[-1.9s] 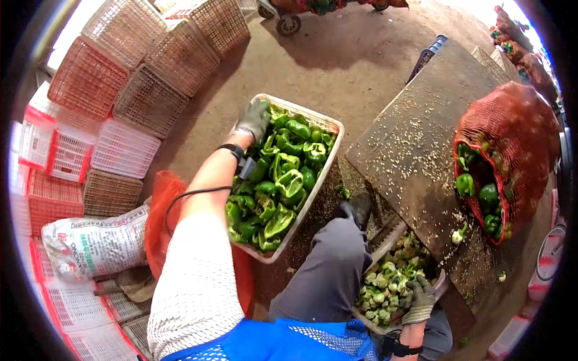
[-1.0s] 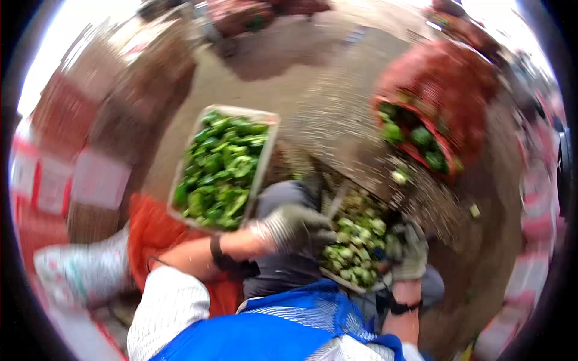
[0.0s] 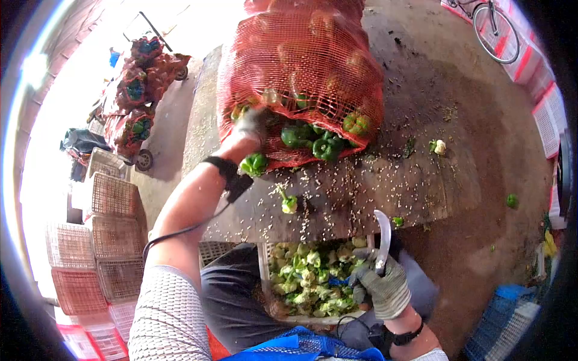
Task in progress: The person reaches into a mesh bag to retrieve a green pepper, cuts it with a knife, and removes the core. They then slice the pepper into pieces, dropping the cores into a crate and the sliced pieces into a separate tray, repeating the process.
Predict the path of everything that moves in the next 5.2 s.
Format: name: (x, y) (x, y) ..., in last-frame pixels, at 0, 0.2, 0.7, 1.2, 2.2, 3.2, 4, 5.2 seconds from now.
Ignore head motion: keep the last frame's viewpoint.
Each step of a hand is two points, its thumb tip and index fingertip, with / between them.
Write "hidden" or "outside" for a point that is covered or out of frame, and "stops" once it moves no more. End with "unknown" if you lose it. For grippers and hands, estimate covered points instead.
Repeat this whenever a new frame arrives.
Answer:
curved knife: (383, 242) (387, 242) (374, 250) (338, 256) (273, 265) (308, 234) hidden hidden
long green bell pepper: (296, 136) (296, 136) (297, 136) (251, 212) (238, 227) (295, 246) (327, 247) (330, 252)
small bright green pepper: (254, 165) (259, 161) (169, 232) hidden hidden hidden hidden hidden
left hand: (270, 107)/(280, 110) (288, 103)/(277, 92) (302, 113)/(292, 107) (226, 195)/(253, 189) (199, 214)/(220, 200) (296, 272)/(296, 226) (161, 220)/(171, 212) (188, 268)/(174, 259)
right hand: (360, 271)/(358, 256) (366, 269)/(363, 256) (357, 275)/(351, 263) (325, 282)/(321, 270) (270, 275)/(266, 272) (299, 266)/(304, 242) (323, 263)/(326, 234) (328, 263)/(337, 244)

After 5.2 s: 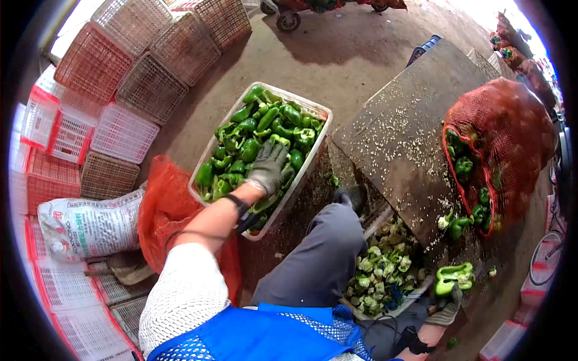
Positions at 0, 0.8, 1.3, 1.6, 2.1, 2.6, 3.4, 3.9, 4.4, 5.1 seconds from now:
curved knife: hidden (469, 273) (483, 265) (480, 265) (468, 270) (477, 270) (461, 253) (450, 213) (465, 284) (473, 290)
long green bell pepper: (453, 278) (461, 283) (455, 232) (469, 261) (453, 275) (461, 270) (272, 99) (276, 100) hidden hidden
large round green bell pepper: hidden hidden hidden hidden hidden hidden hidden hidden (474, 154) (455, 144)
red mesh bag of peppers: (499, 146) (499, 146) (499, 146) (499, 146) (499, 146) (499, 146) (499, 146) (499, 146) (499, 146) (485, 160)
left hand: (287, 163)/(279, 139) (474, 272)/(456, 285) (444, 249)/(449, 237) (442, 277)/(457, 266) (433, 293)/(441, 287) (451, 283)/(460, 257) (276, 98)/(279, 85) (275, 106)/(273, 89) (352, 101)/(344, 100) (464, 136)/(457, 121)
right hand: (458, 285)/(455, 275) (448, 285)/(474, 275) (465, 273)/(479, 252) (466, 271)/(473, 254) (454, 285)/(459, 262) (459, 282)/(458, 266) (445, 254)/(442, 251) (432, 217)/(432, 217) (450, 283)/(448, 276) (466, 293)/(464, 287)

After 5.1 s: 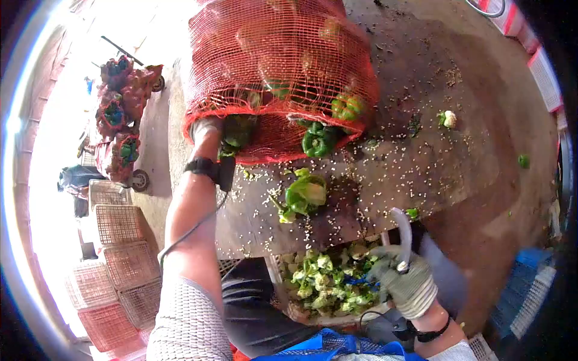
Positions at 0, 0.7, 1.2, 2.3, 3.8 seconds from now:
curved knife: (405, 238) (356, 268) (305, 311) (286, 308) (317, 304)
large round green bell pepper: (235, 132) (207, 218) outside (206, 330) (276, 337)
left hand: (229, 114)/(217, 113) (194, 208)/(209, 181) (282, 344)/(240, 328) (259, 330)/(205, 272) (303, 343)/(304, 298)
right hand: (379, 270)/(375, 256) (335, 294)/(333, 280) (287, 330)/(284, 316) (283, 323)/(273, 305) (304, 327)/(303, 296)

